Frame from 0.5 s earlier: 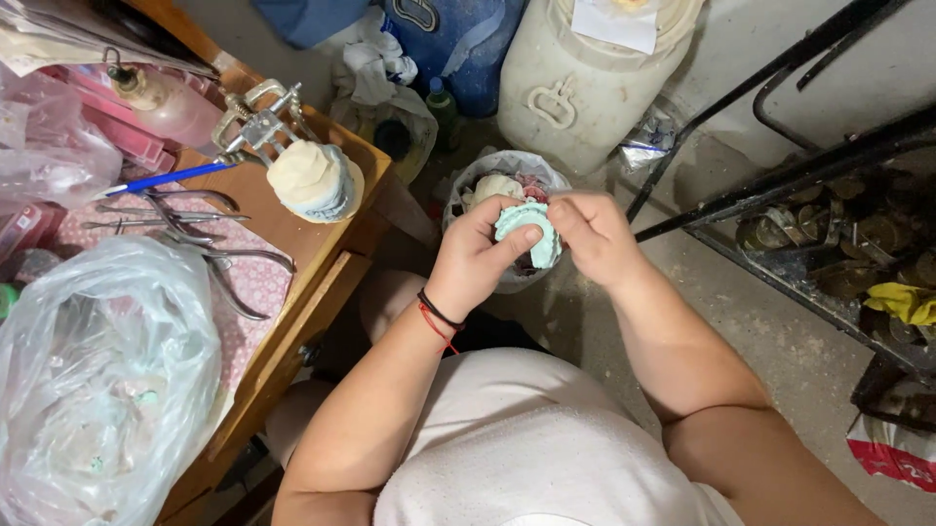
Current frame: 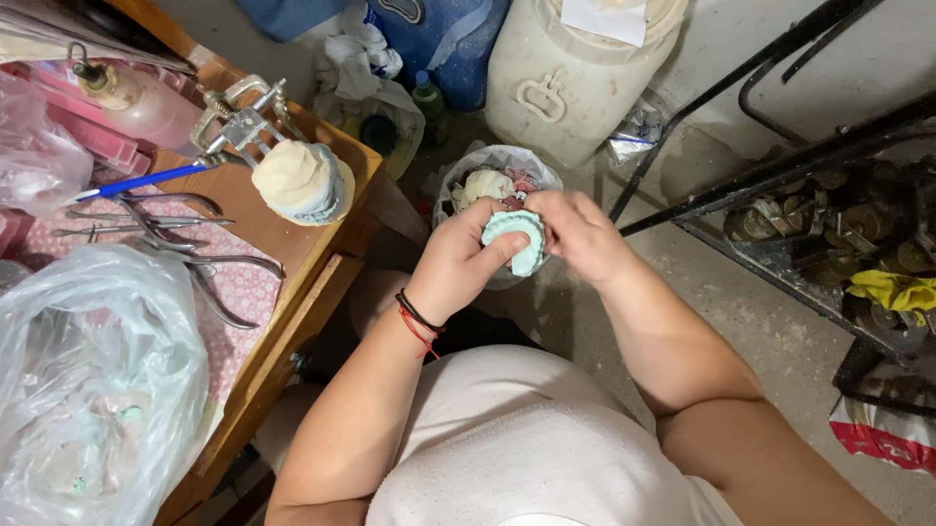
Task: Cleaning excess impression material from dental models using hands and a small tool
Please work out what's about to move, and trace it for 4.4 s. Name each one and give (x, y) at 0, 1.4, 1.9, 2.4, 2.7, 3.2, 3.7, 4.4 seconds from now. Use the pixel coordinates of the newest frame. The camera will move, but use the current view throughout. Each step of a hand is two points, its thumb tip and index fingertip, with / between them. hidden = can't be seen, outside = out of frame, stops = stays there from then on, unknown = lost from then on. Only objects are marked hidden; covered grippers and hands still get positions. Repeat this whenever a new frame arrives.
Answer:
mint green dental model: (515, 241) (513, 253) (517, 263) (483, 212) (487, 213) (500, 211) (507, 214) outside
left hand: (522, 231)/(512, 228) (516, 248)/(504, 238) (518, 260)/(499, 231) (496, 218)/(485, 187) (499, 219)/(488, 185) (502, 216)/(490, 195) (505, 213)/(482, 194) outside/(215, 510)
right hand: (538, 193)/(530, 226) (529, 215)/(531, 251) (520, 207)/(521, 240) (536, 188)/(532, 225) (528, 201)/(527, 243) (537, 206)/(529, 246) (564, 205)/(547, 228) (419, 282)/(405, 262)

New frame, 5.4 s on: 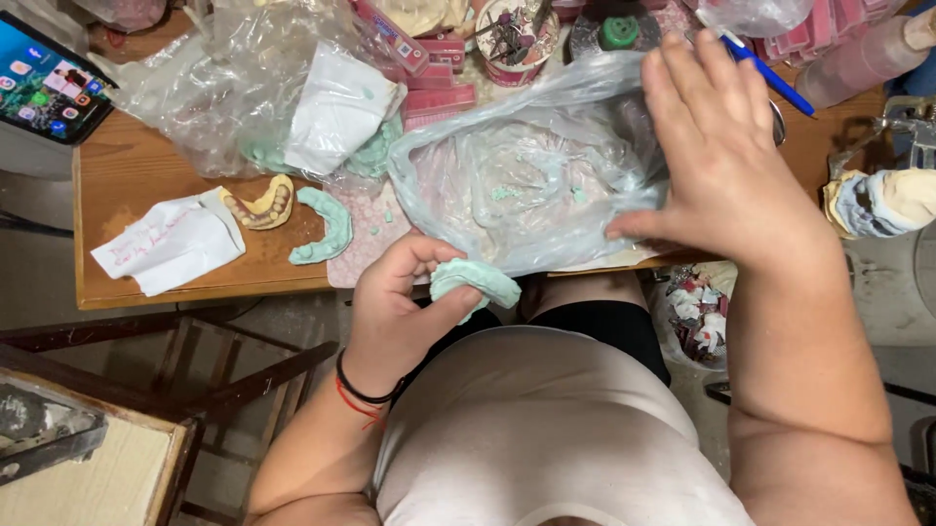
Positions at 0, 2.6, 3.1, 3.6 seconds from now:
mint green dental model: (474, 285) hidden (447, 197) (447, 197)
translucent pale blue plastic bag: (529, 172) (722, 298) (666, 289) (672, 295)
right hand: (618, 239)/(654, 59) (776, 307)/(777, 296) (673, 287)/(663, 298) (716, 284)/(712, 277)

